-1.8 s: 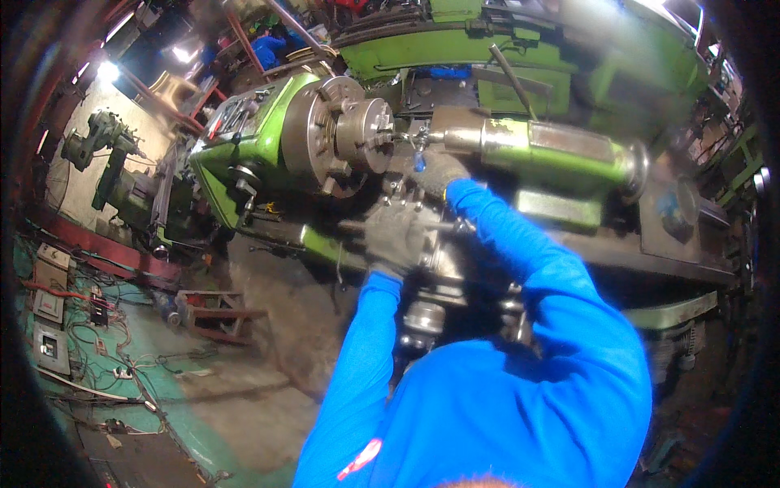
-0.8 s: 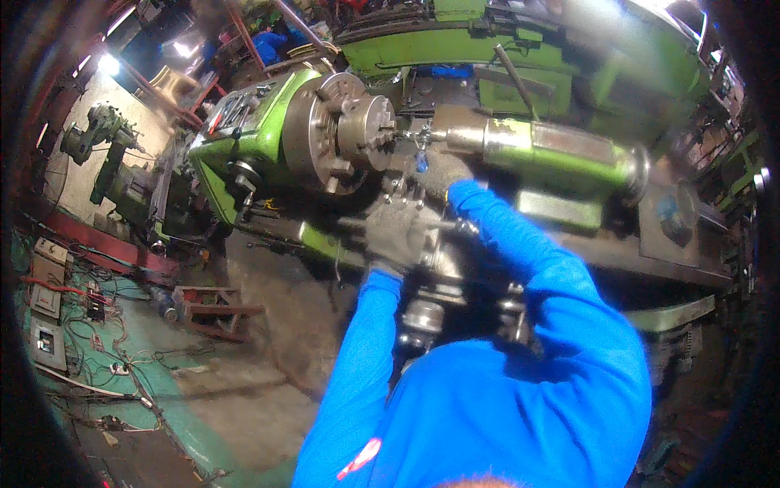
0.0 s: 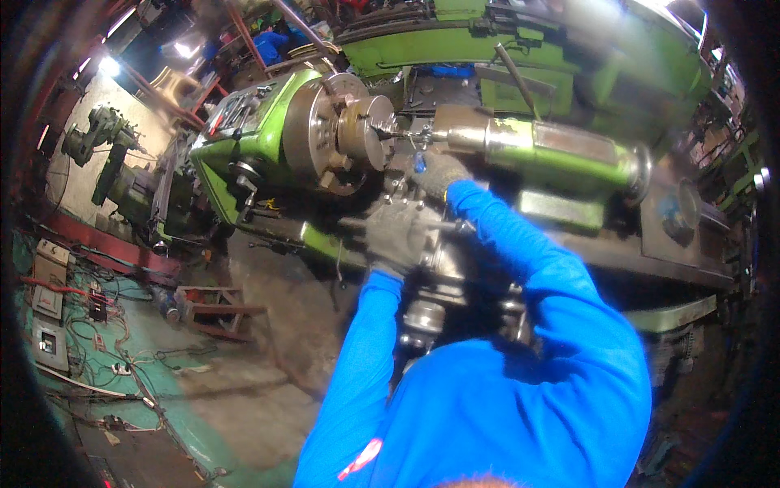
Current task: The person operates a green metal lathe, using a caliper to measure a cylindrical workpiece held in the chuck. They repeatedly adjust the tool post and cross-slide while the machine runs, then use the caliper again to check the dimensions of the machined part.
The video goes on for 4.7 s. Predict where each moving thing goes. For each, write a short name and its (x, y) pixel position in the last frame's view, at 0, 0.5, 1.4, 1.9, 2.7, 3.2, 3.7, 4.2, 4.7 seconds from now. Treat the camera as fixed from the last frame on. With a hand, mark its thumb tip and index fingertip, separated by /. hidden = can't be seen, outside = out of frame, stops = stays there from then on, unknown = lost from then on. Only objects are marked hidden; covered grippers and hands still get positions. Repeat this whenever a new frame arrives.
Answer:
blue air blow gun: (419, 161) (422, 159) (419, 161) (420, 163) (503, 172) (440, 214) (406, 241) (400, 261) (415, 238)
left hand: (424, 221)/(419, 206) (423, 222)/(416, 206) (425, 222)/(418, 209) (424, 221)/(417, 205) (422, 215)/(421, 211) (418, 209)/(416, 212) (394, 223)/(396, 212) (389, 232)/(385, 219) (403, 220)/(400, 215)
right hand: (408, 171)/(426, 161) (412, 168)/(423, 164) (409, 171)/(422, 164) (412, 174)/(424, 164) (474, 170)/(491, 148) (556, 255)/(572, 242) (624, 187)/(637, 183) (627, 197)/(635, 192) (640, 219)/(645, 212)

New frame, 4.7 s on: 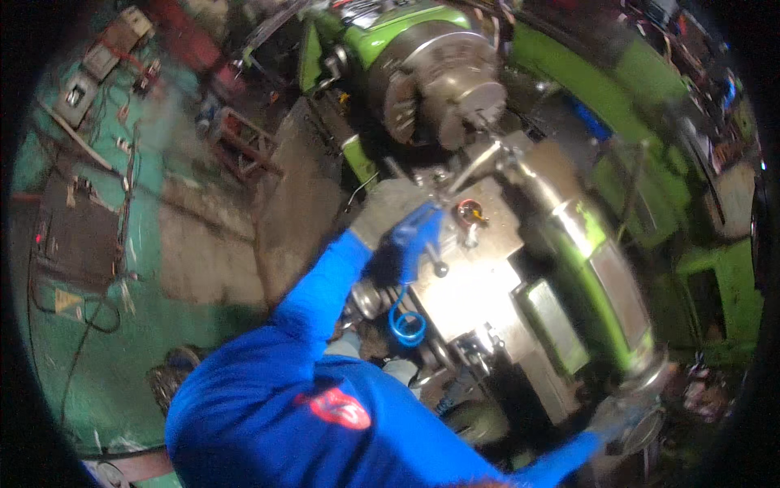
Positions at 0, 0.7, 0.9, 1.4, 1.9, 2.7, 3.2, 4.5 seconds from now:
blue air blow gun: (418, 229) (541, 290) (572, 314) (574, 357) (508, 303) (487, 274) (482, 259) (528, 381)
thin spindle control lever: (360, 193) (360, 193) (350, 189) (375, 204) (354, 181) stops
left hand: (422, 206)/(424, 200) (360, 179)/(358, 167) (354, 195)/(351, 199) (376, 214)/(375, 218) (365, 59)/(357, 46) (341, 52)/(335, 46) (332, 241)/(330, 242) (357, 162)/(360, 163)
right hand: (605, 397)/(613, 396) (549, 272)/(573, 270) (567, 275)/(590, 278) (577, 332)/(594, 332) (529, 279)/(535, 292) (516, 262)/(527, 276) (511, 252)/(525, 266) (558, 354)/(572, 354)

